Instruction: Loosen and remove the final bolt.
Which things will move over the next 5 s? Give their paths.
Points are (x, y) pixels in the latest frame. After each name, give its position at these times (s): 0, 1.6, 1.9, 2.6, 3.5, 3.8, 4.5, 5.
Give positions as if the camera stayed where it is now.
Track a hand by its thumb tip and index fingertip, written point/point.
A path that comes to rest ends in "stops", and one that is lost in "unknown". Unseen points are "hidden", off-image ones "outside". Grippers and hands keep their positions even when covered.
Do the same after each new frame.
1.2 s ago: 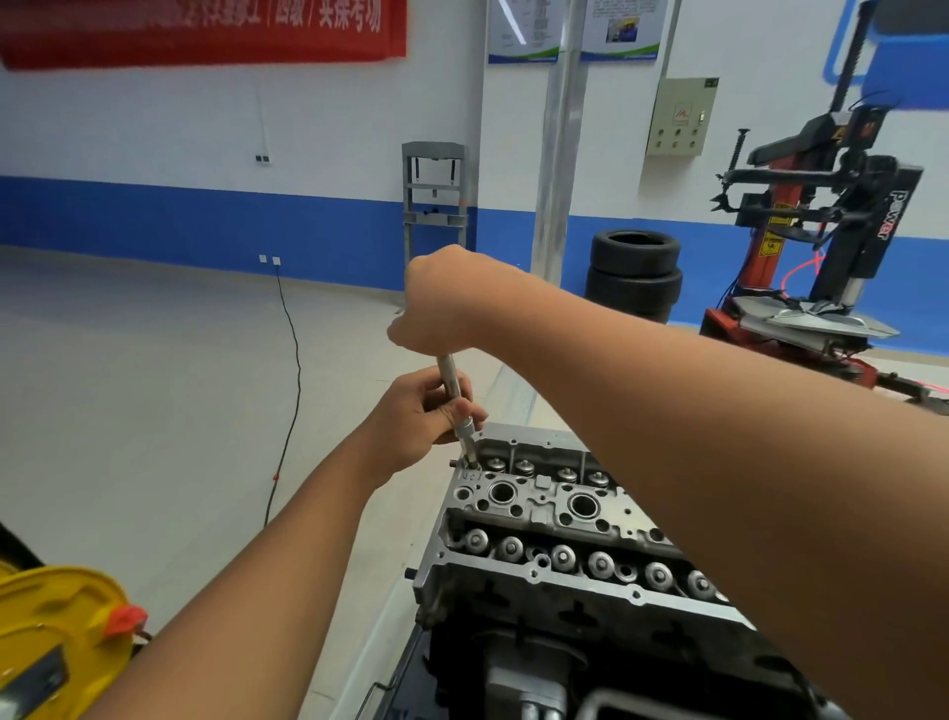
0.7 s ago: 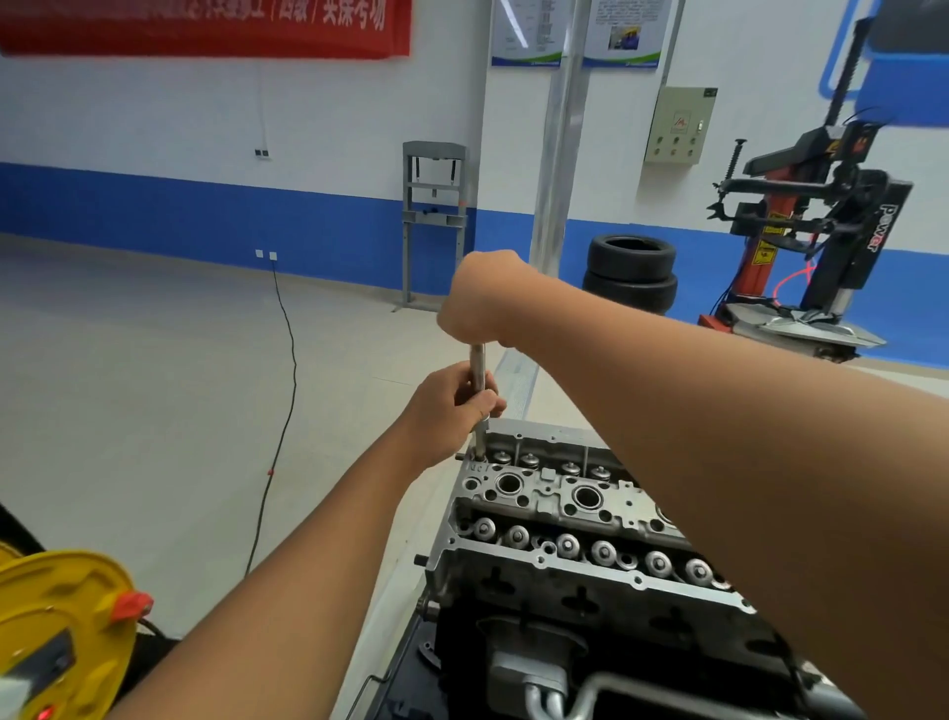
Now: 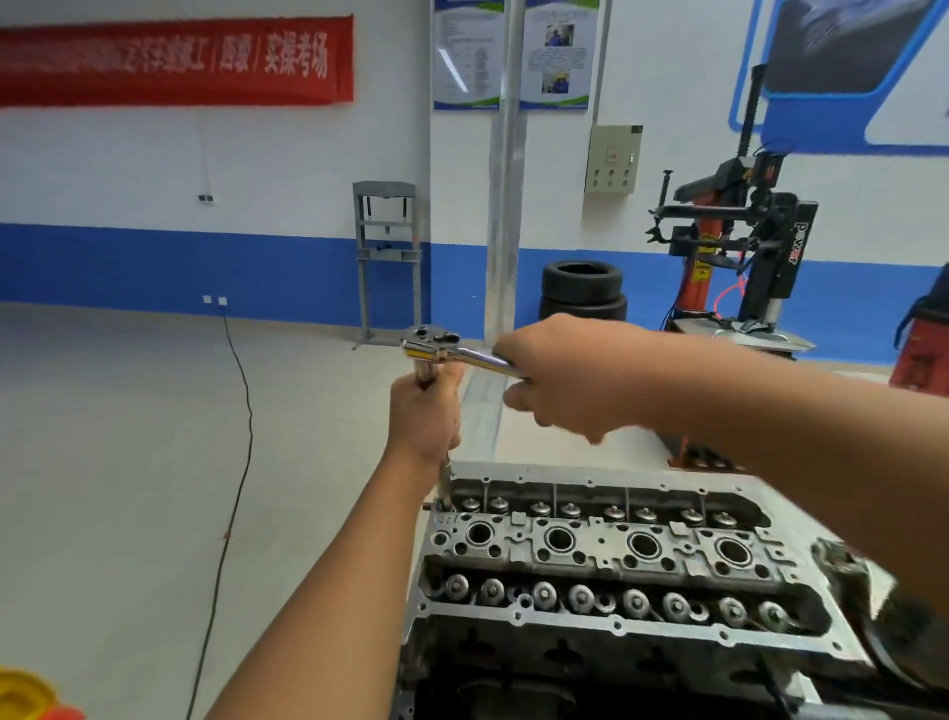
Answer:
red-handled ratchet wrench: (489, 361) (549, 442) (562, 390) (451, 356) (468, 345) (478, 225) (560, 500) (645, 499)
steel socket extension bar: (436, 430) (437, 430) (429, 439) (447, 435) (450, 413) (446, 424) (451, 415) (444, 425)
left hand: (461, 365)/(450, 408) (437, 398)/(448, 395) (434, 379)/(426, 399) (461, 377)/(453, 410) (473, 348)/(472, 391) (439, 358)/(457, 389) (453, 397)/(471, 416) (455, 419)/(455, 425)
right hand: (511, 390)/(521, 386) (465, 362)/(475, 349) (449, 358)/(403, 322) (478, 352)/(419, 325) (493, 339)/(444, 320) (492, 231)/(440, 184) (544, 492)/(551, 494) (425, 393)/(421, 398)

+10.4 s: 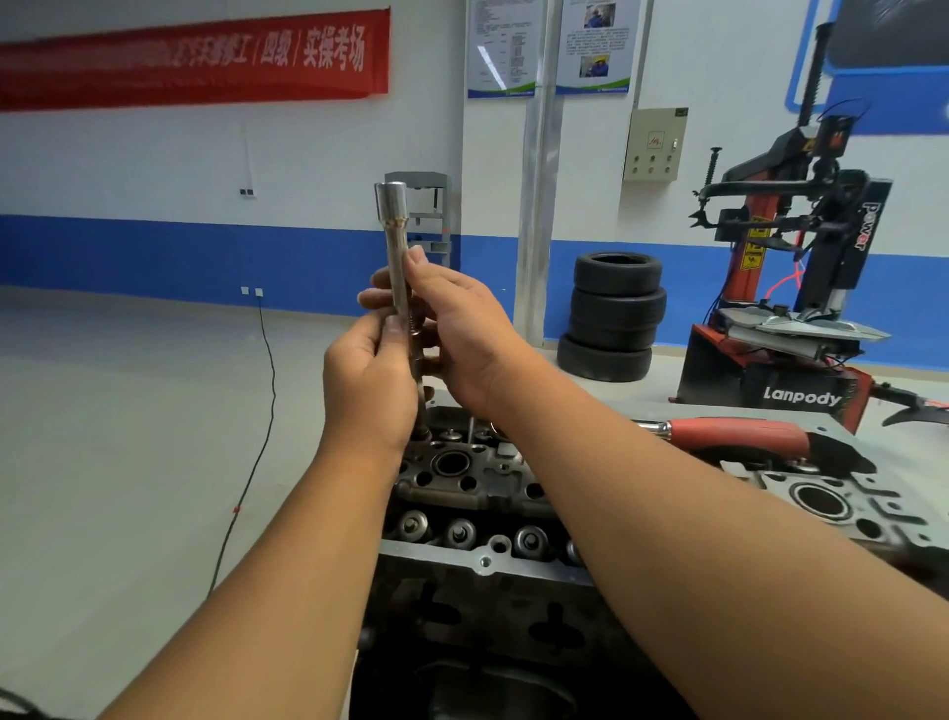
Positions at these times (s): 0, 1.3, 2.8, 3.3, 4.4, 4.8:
left hand: (393, 308)/(431, 305) (406, 311)/(415, 317) (414, 305)/(421, 316) (408, 304)/(411, 312) (410, 297)/(419, 309) (411, 312)/(420, 312)
right hand: (402, 248)/(378, 287) (382, 271)/(383, 299) (380, 270)/(380, 300) (383, 257)/(378, 298) (379, 260)/(381, 295) (405, 251)/(394, 289)

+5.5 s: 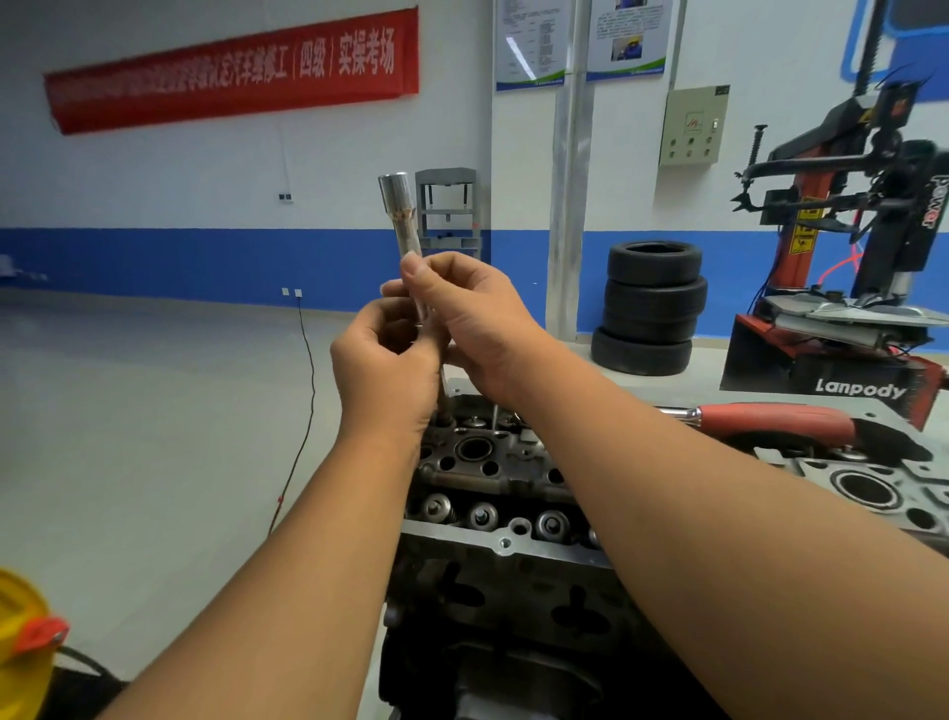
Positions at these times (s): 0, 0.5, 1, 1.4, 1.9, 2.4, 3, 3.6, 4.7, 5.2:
left hand: (440, 299)/(439, 306) (432, 295)/(445, 302) (416, 291)/(449, 296) (421, 294)/(450, 298) (409, 291)/(451, 302) (409, 294)/(442, 303) (434, 296)/(438, 293) stops
right hand: (402, 265)/(403, 285) (408, 254)/(402, 285) (412, 256)/(397, 290) (406, 260)/(397, 285) (408, 263)/(392, 286) (423, 254)/(406, 285) (402, 269)/(410, 288) (406, 266)/(404, 288) (406, 253)/(400, 284) (407, 264)/(406, 288)

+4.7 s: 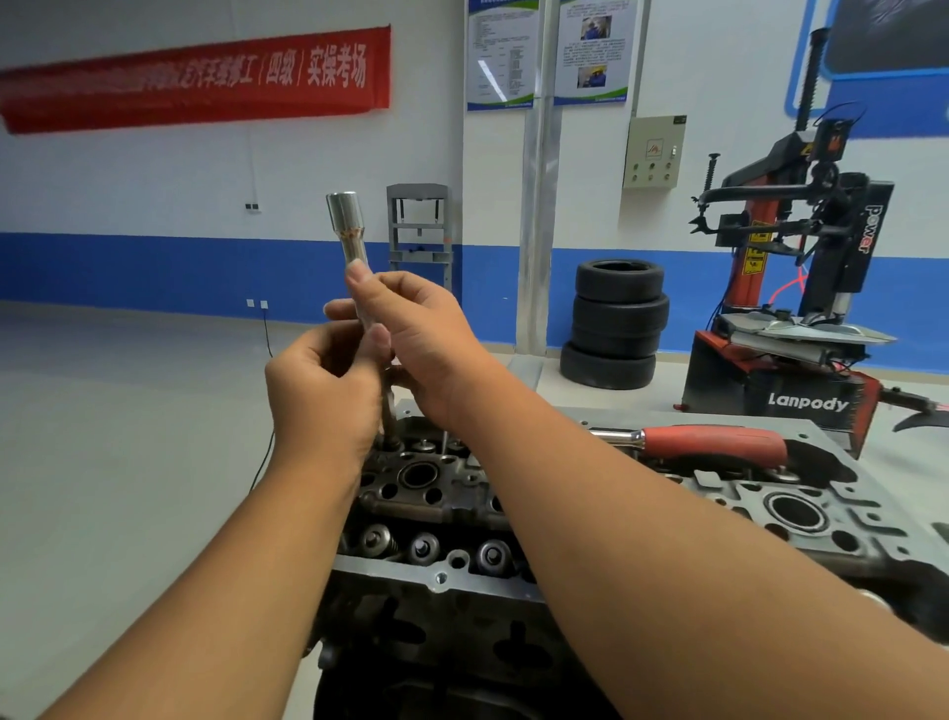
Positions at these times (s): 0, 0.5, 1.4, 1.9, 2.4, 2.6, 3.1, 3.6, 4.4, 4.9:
left hand: (377, 320)/(383, 323) (374, 316)/(376, 321) (364, 310)/(386, 317) (359, 316)/(386, 310) (366, 318)/(386, 321) (370, 313)/(385, 313) (359, 315)/(387, 311) (374, 320)/(389, 316) (357, 315)/(382, 314) (368, 323)/(382, 317)
right hand: (349, 273)/(345, 304) (350, 283)/(350, 308) (357, 276)/(345, 307) (370, 269)/(350, 310) (356, 272)/(344, 307) (355, 281)/(342, 311) (363, 274)/(339, 310) (361, 268)/(339, 308) (355, 277)/(339, 315) (352, 275)/(341, 317)

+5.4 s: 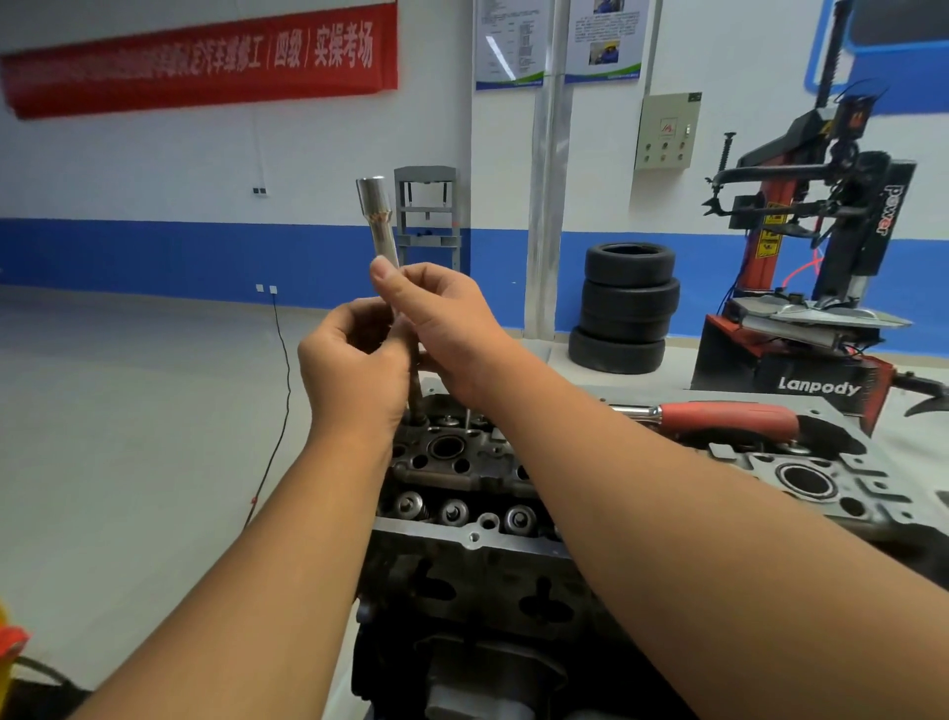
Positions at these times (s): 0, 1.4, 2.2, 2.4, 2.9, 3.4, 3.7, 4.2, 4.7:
left hand: (407, 305)/(404, 301) (402, 297)/(409, 292) (405, 298)/(405, 298) (386, 301)/(409, 288) (394, 302)/(404, 295) (410, 303)/(410, 298) (397, 299)/(413, 297) (413, 302)/(409, 298) (412, 301)/(409, 299)
right hand: (373, 265)/(376, 300) (382, 261)/(386, 296) (383, 264)/(384, 297) (393, 255)/(373, 296) (385, 260)/(374, 297) (378, 269)/(381, 295) (391, 255)/(378, 292) (382, 259)/(377, 291) (385, 263)/(383, 288)

